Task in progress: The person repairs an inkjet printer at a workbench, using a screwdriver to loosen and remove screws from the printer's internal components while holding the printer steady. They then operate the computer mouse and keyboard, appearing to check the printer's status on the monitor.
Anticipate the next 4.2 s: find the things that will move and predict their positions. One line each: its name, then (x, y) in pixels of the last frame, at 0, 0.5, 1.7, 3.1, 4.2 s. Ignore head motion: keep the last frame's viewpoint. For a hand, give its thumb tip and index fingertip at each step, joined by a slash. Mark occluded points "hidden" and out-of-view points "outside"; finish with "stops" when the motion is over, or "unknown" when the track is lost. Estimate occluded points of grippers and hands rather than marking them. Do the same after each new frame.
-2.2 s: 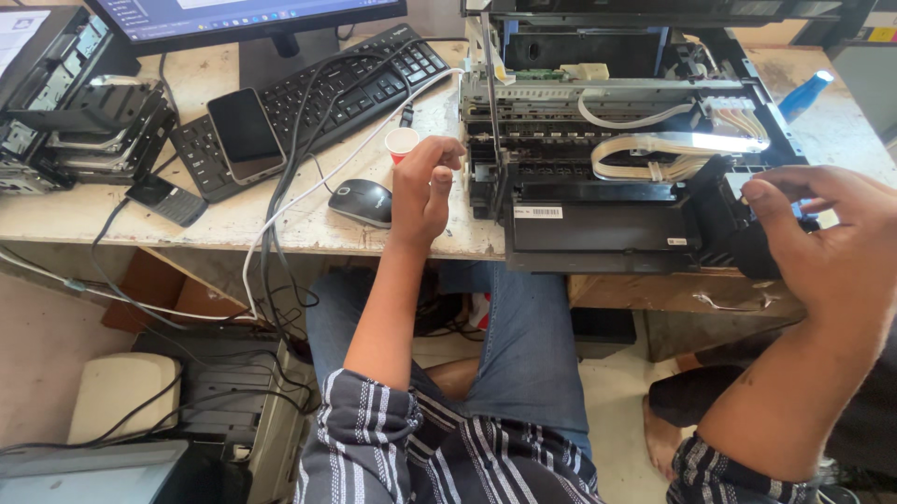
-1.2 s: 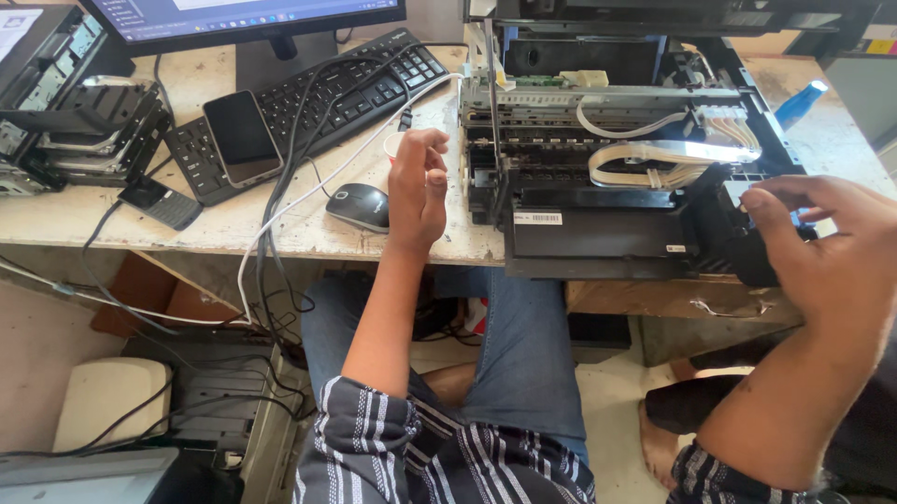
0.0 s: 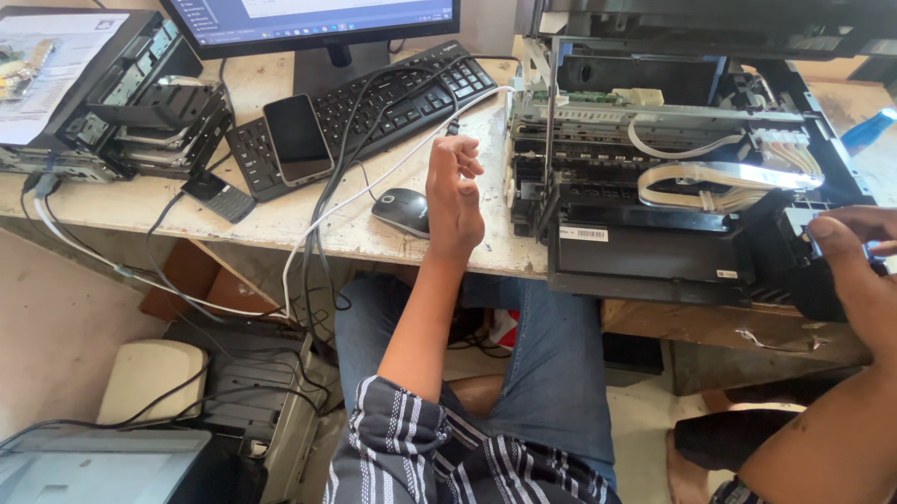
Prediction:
left hand: (465, 181)/(476, 148) (468, 181)/(479, 146) (463, 173)/(477, 151) (486, 182)/(500, 160) (484, 183)/(498, 161)

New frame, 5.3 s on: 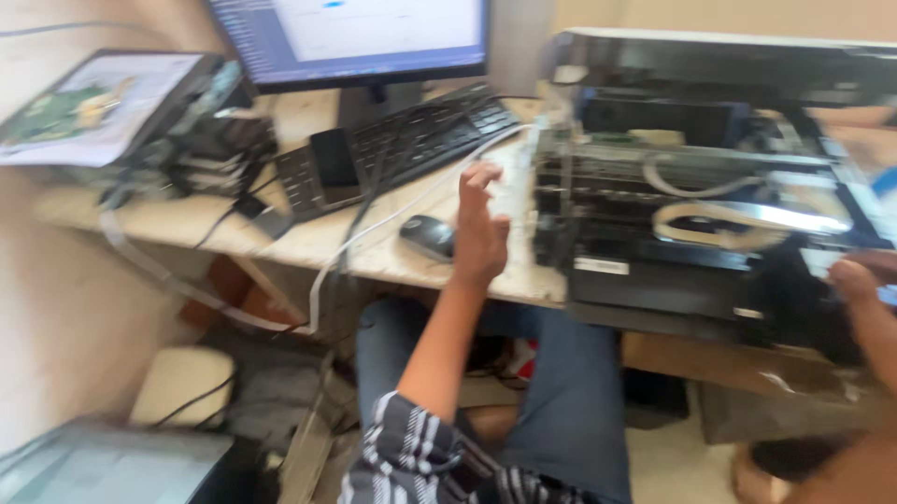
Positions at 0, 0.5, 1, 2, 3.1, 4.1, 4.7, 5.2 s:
left hand: (497, 211)/(489, 168) (502, 210)/(457, 147) (524, 216)/(504, 147) (509, 213)/(516, 171) (503, 212)/(514, 175) stops

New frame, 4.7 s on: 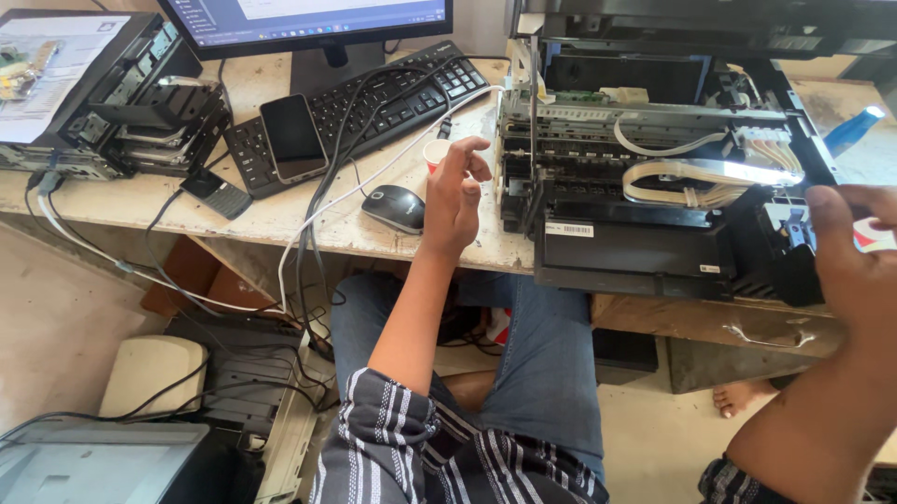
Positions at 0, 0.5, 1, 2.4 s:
right hand: (819, 206)/(831, 207) (864, 230)/(863, 228) (826, 234)/(813, 241) (796, 206)/(806, 207)

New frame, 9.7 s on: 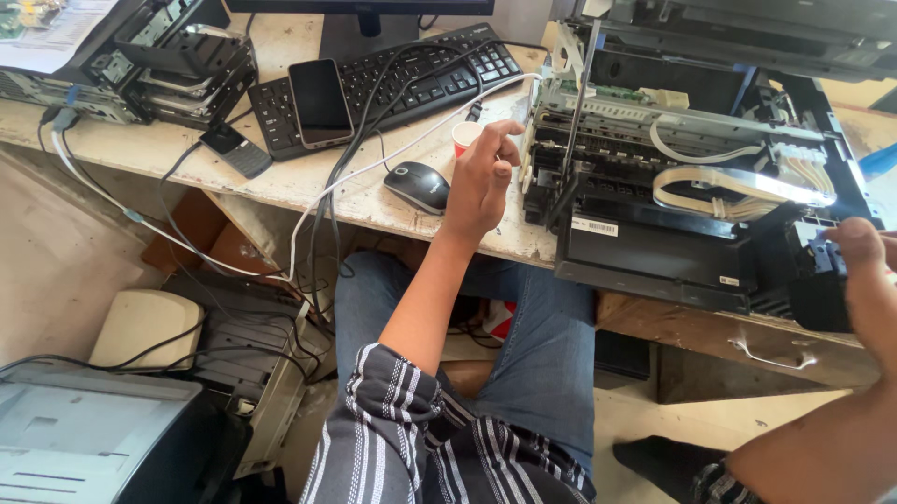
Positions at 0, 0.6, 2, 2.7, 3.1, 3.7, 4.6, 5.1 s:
left hand: (505, 161)/(519, 130) (507, 161)/(518, 130) (495, 160)/(513, 135) (494, 160)/(513, 135) (494, 161)/(511, 137) (466, 164)/(479, 145) (368, 124)/(366, 118) (370, 122)/(372, 126)
right hand: (850, 233)/(832, 245) (610, 278)/(641, 224) (604, 208)/(613, 190) (589, 272)/(590, 259) (571, 285)/(584, 267) (467, 273)/(478, 242) (384, 216)/(399, 156) (403, 215)/(390, 176)

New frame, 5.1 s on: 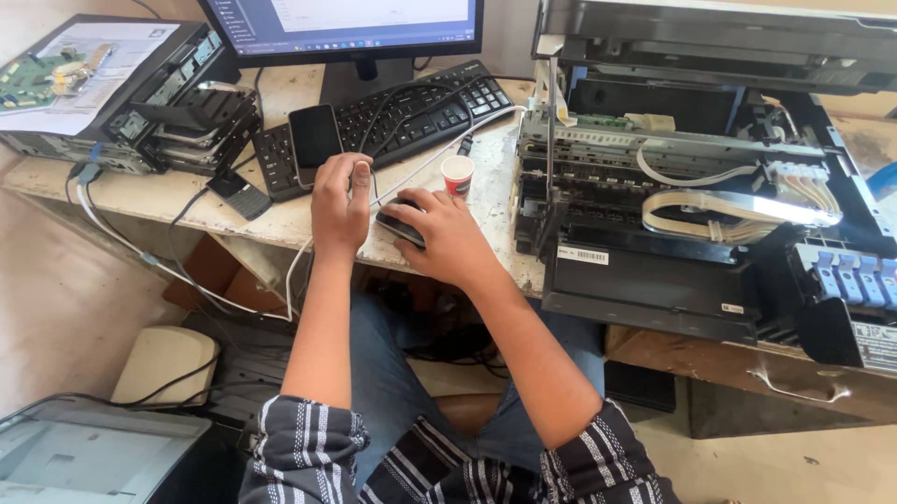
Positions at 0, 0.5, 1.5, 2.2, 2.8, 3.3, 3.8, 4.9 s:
left hand: (364, 160)/(368, 163) (363, 159)/(375, 162) (383, 167)/(381, 171) stops

